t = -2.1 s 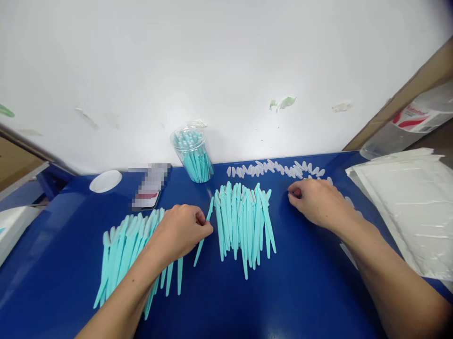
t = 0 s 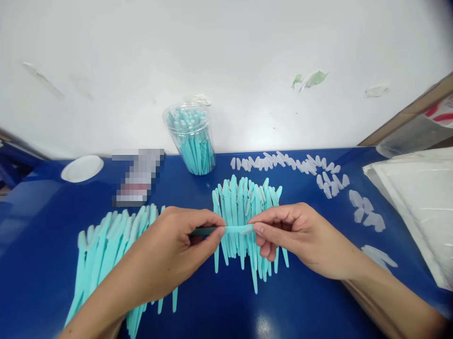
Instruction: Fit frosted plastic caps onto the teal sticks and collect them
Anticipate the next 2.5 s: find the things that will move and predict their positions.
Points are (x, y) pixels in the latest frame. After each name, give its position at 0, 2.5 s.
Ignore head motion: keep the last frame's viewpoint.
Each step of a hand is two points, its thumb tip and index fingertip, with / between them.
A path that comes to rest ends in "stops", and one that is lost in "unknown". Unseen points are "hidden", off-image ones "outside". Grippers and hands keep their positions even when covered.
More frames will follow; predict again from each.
teal stick: (217, 235) (212, 208)
left hand: (224, 230)/(222, 244) (205, 220)/(209, 211)

